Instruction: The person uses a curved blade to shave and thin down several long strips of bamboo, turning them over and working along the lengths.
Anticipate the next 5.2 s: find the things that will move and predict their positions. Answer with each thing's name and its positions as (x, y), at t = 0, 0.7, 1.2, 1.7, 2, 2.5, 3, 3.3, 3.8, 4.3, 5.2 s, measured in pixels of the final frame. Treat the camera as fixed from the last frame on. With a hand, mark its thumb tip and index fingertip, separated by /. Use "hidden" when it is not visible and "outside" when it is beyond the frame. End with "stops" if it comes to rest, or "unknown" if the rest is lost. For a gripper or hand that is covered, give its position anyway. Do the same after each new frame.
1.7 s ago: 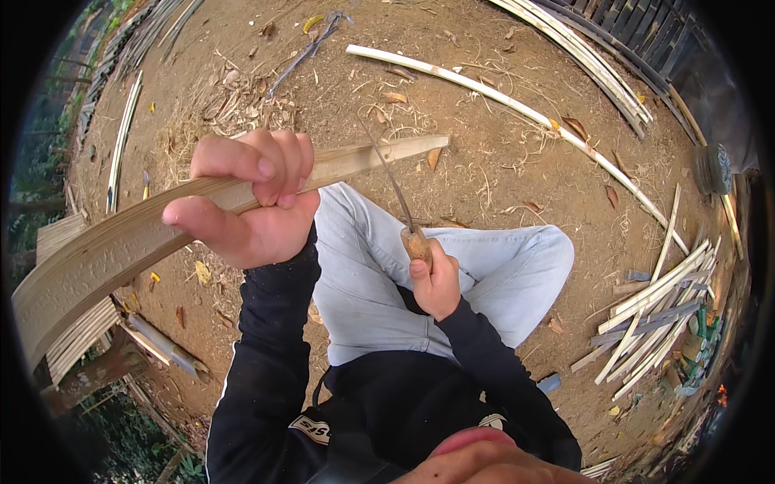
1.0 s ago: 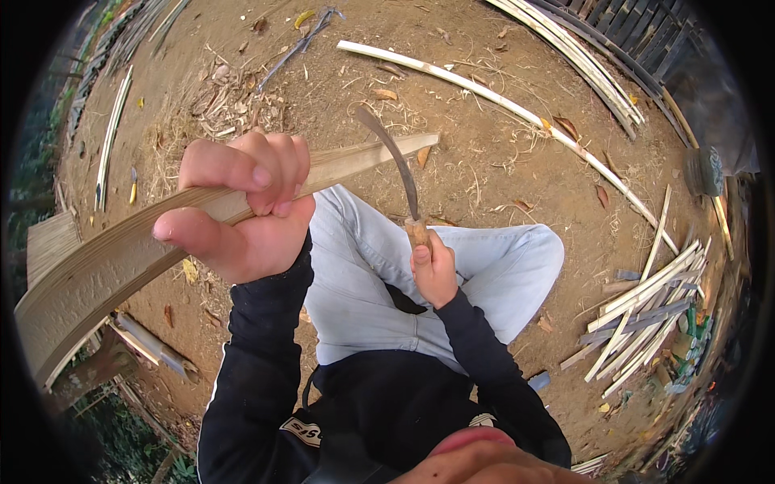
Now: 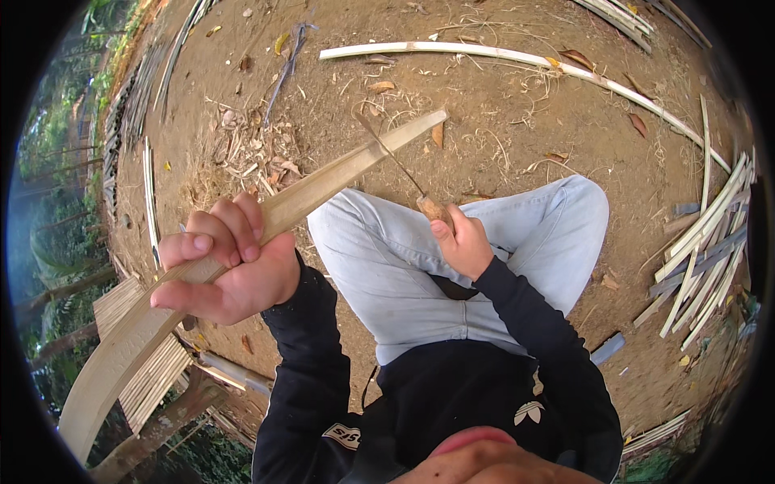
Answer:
long flat bamboo strip: (279, 211) (273, 211) (279, 231) (285, 219) (289, 224) (288, 230) (273, 216) (273, 221) (286, 248) (291, 311) (249, 207)
curved blade with wooden handle: (421, 192) (400, 214) (401, 221) (407, 215) (406, 204) (400, 220) (400, 213) (394, 216) (461, 162) (401, 258) (460, 208)
left hand: (152, 313)/(199, 251) (156, 312)/(201, 265) (181, 338)/(223, 297) (179, 340)/(221, 294) (184, 345)/(223, 298) (179, 332)/(218, 295) (161, 297)/(193, 266) (167, 300)/(199, 269) (179, 345)/(207, 320) (214, 420)/(241, 381) (138, 304)/(199, 237)
right hand: (429, 241)/(439, 233) (420, 248)/(432, 241) (421, 254)/(435, 245) (423, 243)/(438, 237) (419, 247)/(434, 237) (420, 243)/(439, 234) (425, 231)/(444, 225) (413, 240)/(435, 232) (467, 203)/(477, 206) (424, 290)/(437, 282) (457, 259)/(453, 234)

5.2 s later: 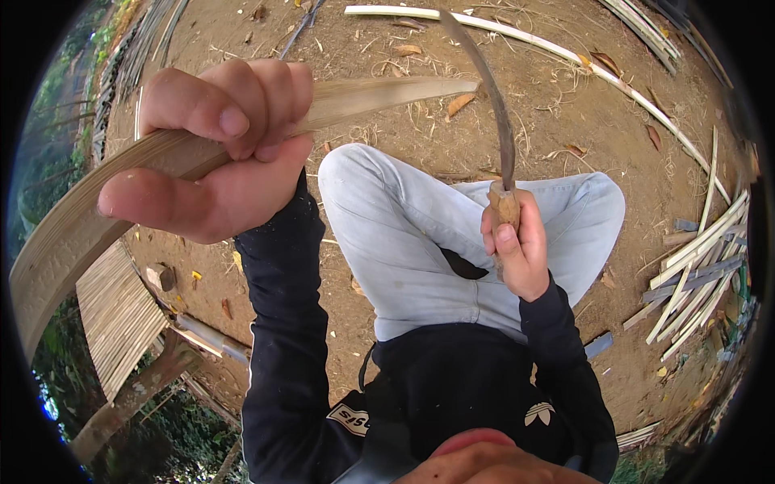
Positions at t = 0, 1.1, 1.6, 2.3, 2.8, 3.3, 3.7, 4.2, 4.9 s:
long flat bamboo strip: (309, 106) hidden outside (266, 51) (220, 116) (252, 102) (277, 71) (270, 79) (238, 90)
curved blade with wooden handle: (507, 175) (528, 174) (538, 181) (537, 183) (545, 89) (530, 112) stops
right hand: (500, 227)/(490, 203) (526, 209)/(517, 211) (534, 217)/(521, 213) (531, 214)/(520, 213) (541, 129)/(555, 115) (484, 148)/(495, 115) (447, 157)/(453, 140) (436, 148)/(440, 141) (440, 139)/(446, 116)

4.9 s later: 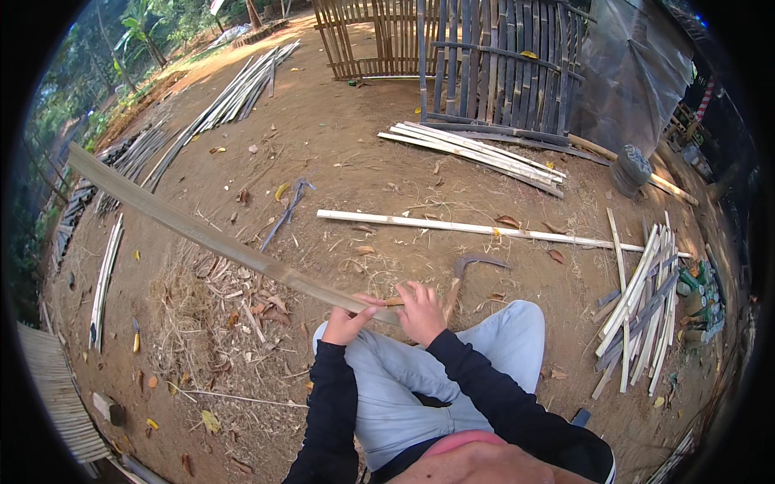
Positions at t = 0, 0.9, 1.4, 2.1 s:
long flat bamboo strip: (257, 261) (254, 265) (255, 250) (344, 229)
left hand: (375, 309)/(378, 304) (366, 306)/(365, 300) (377, 315)/(373, 304) (381, 286)/(383, 279)
right hand: (400, 311)/(403, 294) (405, 329)/(406, 316) (404, 332)/(412, 321) (412, 356)/(407, 355)

